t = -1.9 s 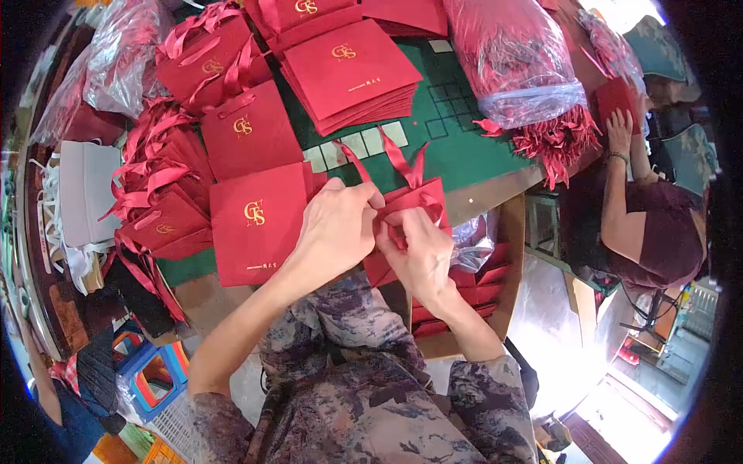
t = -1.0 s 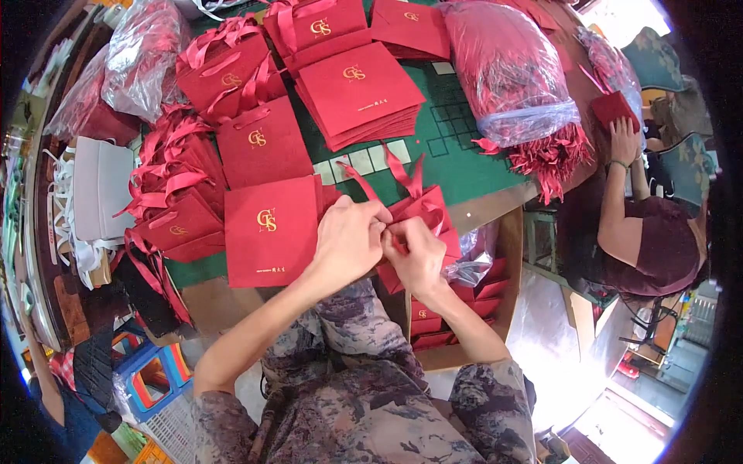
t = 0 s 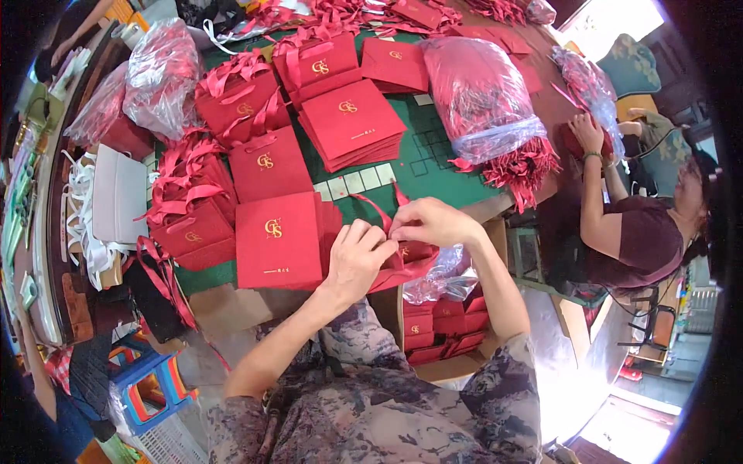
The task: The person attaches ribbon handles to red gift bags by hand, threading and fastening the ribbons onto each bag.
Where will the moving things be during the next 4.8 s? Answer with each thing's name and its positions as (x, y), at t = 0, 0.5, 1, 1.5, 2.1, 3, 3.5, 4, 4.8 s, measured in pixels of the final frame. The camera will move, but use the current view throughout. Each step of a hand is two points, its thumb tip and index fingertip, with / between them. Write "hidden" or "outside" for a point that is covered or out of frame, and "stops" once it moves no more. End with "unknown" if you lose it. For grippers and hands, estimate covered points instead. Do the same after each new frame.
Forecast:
red gift bag with gold logo: (401, 258) (400, 257) (401, 256) (398, 257) (396, 256) (379, 263) (282, 124) (266, 159) (259, 161)
red satin ribbon: (409, 267) (406, 245) (410, 246) (404, 251) (400, 247) (380, 226) (276, 90) (259, 133) (251, 136)
left hand: (384, 251)/(391, 244) (375, 245)/(376, 223) (370, 202)/(368, 193) (377, 203)/(378, 198) (388, 213)/(384, 194) (369, 279)/(365, 254) (254, 205)/(212, 174) (274, 271)/(245, 248) (277, 276)/(248, 254)
right hand: (397, 236)/(396, 235) (392, 185)/(395, 189) (396, 187)/(400, 182) (390, 204)/(392, 195) (397, 195)/(396, 194) (405, 145)/(405, 141) (312, 98)/(325, 85) (291, 145)/(302, 115) (320, 220)/(329, 188)

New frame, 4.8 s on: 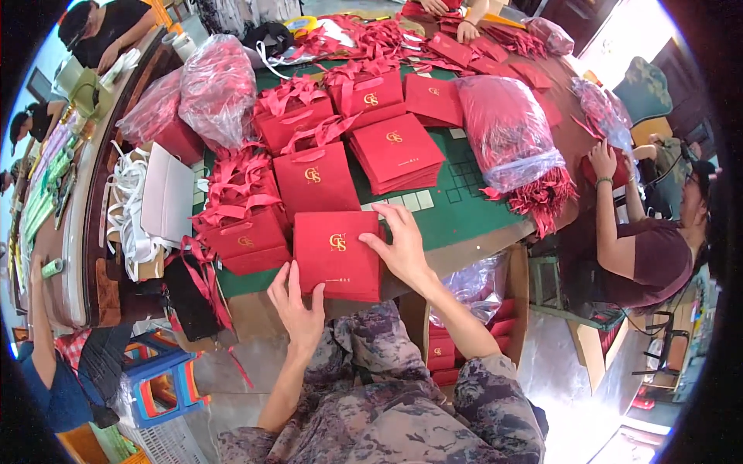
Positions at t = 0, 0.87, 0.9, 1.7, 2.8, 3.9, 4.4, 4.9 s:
red gift bag with gold logo: (337, 254) (430, 262) (431, 260) (424, 258) (430, 267) (430, 275) stops
red satin ribbon: hidden hidden hidden (485, 225) (461, 226) (463, 213) (440, 233) (447, 242)
left hand: (320, 285)/(295, 261) (419, 257)/(416, 230) (418, 256)/(415, 229) (427, 253)/(420, 225) (423, 257)/(434, 239) (442, 266)/(441, 264) (438, 265)/(435, 257) (431, 257)/(426, 234)
right hand: (365, 236)/(375, 208) (454, 236)/(458, 216) (457, 232)/(460, 213) (456, 269)/(462, 265) (443, 254)/(447, 254) (447, 257)/(444, 257) (441, 213)/(443, 216) (466, 183)/(471, 185)

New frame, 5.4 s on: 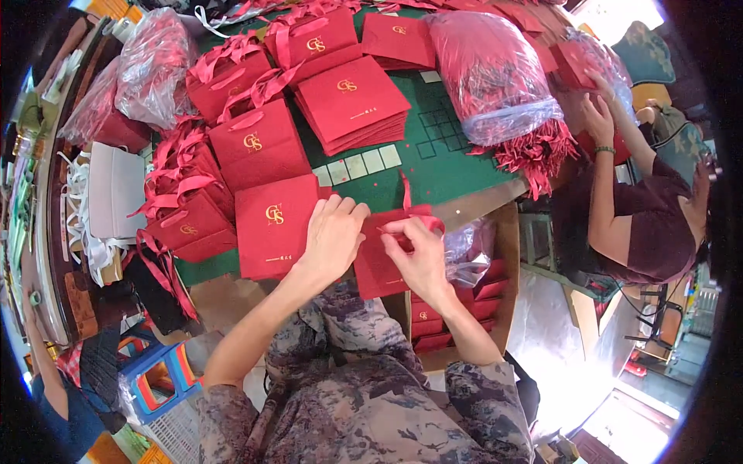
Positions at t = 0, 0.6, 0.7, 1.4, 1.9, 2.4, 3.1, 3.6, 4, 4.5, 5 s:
red gift bag with gold logo: (395, 251) (392, 253) (391, 253) (397, 251) (402, 249) (401, 251) (406, 265) (409, 262) (411, 257) (412, 257) (421, 249)
red satin ribbon: (427, 222) (424, 225) (424, 226) (430, 220) (419, 204) (425, 254) (411, 236) (413, 236) (407, 224) (410, 224) (414, 233)
left hand: (357, 237)/(361, 218) (349, 231)/(359, 223) (350, 231)/(359, 224) (368, 232)/(368, 224) (382, 240)/(381, 230) (383, 242)/(394, 235) (382, 241)/(383, 229) (382, 242)/(387, 218) (379, 242)/(391, 215) (379, 243)/(393, 217) (403, 256)/(385, 209)
right hand: (387, 238)/(389, 229) (380, 243)/(384, 240) (380, 241)/(385, 240) (383, 242)/(389, 233) (403, 222)/(398, 216) (389, 228)/(392, 227) (410, 182)/(416, 180) (403, 186)/(410, 183) (385, 186)/(395, 183) (384, 182)/(394, 182) (406, 170)/(409, 171)

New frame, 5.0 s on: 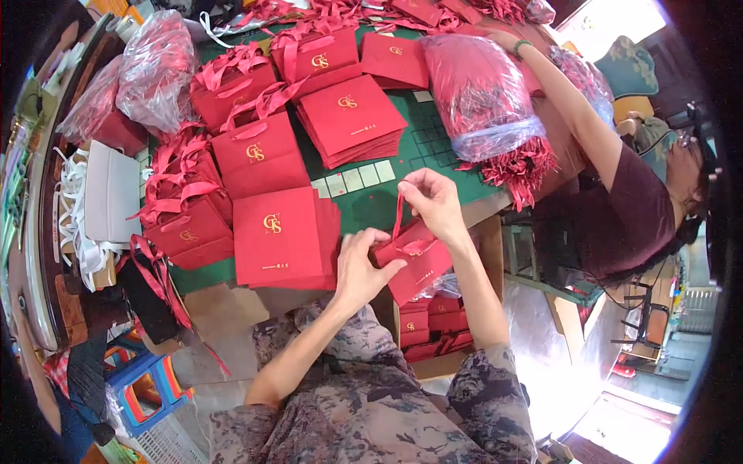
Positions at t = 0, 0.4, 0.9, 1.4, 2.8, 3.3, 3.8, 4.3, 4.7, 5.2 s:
red gift bag with gold logo: (413, 259) (419, 288) (395, 295) (391, 219) (375, 252) (383, 257) (392, 254) (394, 261) (383, 263) (384, 269)
red satin ribbon: (407, 244) (418, 269) (397, 260) (362, 177) (327, 199) (339, 204) (343, 205) (356, 214) (365, 219) (359, 216)
red satin ribbon: hidden hidden hidden (464, 172) (450, 222) (452, 221) (457, 217) (448, 256) (446, 261) (436, 254)
left hand: (396, 265)/(379, 221) (409, 285)/(387, 251) (381, 288)/(371, 249) (403, 216)/(402, 194) (376, 220)/(374, 208) (383, 236)/(390, 222) (390, 233)/(394, 222) (404, 252)/(405, 242) (402, 259)/(410, 253) (399, 255)/(400, 248)
right hand: (401, 184)/(403, 185) (403, 208)/(407, 208) (418, 187)/(417, 183) (442, 185)/(445, 184) (408, 237)/(411, 231) (404, 239)/(409, 236) (407, 234)/(413, 226) (411, 229)/(405, 226) (411, 247)/(404, 243) (403, 224)/(406, 222)

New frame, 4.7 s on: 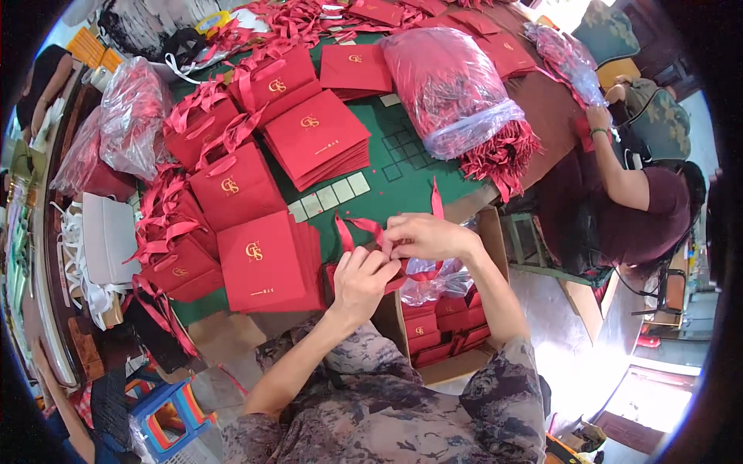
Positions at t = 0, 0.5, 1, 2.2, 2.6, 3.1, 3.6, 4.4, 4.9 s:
red gift bag with gold logo: (369, 276) (371, 282) (375, 269) (375, 267) (374, 268) (379, 264) (383, 254) (382, 270) (384, 271)
red satin ribbon: (345, 234) (340, 232) (332, 216) (336, 217) (335, 217) (336, 216) (335, 209) (357, 227) (357, 220)
red satin ribbon: (434, 266) (421, 261) (406, 225) (379, 244) (378, 243) (376, 234) (383, 227) (385, 264) (389, 258)
left hand: (388, 269)/(395, 263) (386, 266)/(385, 258) (377, 239)/(369, 226) (332, 254)/(338, 248) (331, 255)/(336, 249) (336, 253)/(343, 249) (343, 249)/(348, 239) (365, 265)/(370, 256) (366, 255)/(366, 250)
right hand: (395, 256)/(389, 253) (384, 234)/(387, 232) (443, 184)/(453, 186) (366, 265)/(370, 261) (364, 265)/(368, 261) (361, 262)/(364, 258) (364, 255)/(371, 246) (372, 244)/(373, 240) (362, 230)/(367, 229)

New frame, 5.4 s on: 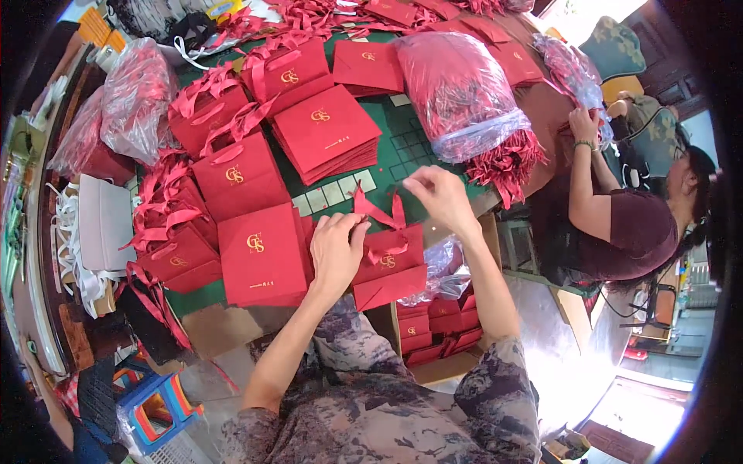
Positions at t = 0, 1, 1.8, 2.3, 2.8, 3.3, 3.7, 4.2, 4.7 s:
red gift bag with gold logo: (387, 267) (389, 268) (376, 262) (248, 143) (238, 183) stops
red gift bag with gold logo: (261, 254) (261, 254) (261, 254) (261, 254) (261, 254) (261, 254) (261, 254) (270, 255) (279, 275)
red satin ribbon: (389, 249) (386, 257) (379, 226) (241, 123) (226, 159) stops
red satin ribbon: hidden hidden hidden hidden hidden (487, 176) (414, 192) (372, 209) (370, 211)
left hand: (366, 225)/(359, 220) (377, 226)/(369, 217) (363, 270)/(357, 243) (241, 194)/(184, 169) (282, 272)/(271, 247) (274, 278)/(269, 259) (255, 284)/(249, 267) (275, 237)/(260, 210) (299, 259)/(285, 239)
right hand: (402, 186)/(408, 187) (384, 210)/(381, 209) (414, 163)/(410, 153) (282, 137)/(294, 130) (290, 191)/(285, 170) (473, 182)/(472, 174) (383, 235)/(380, 229) (316, 255)/(314, 244) (317, 255)/(319, 249)

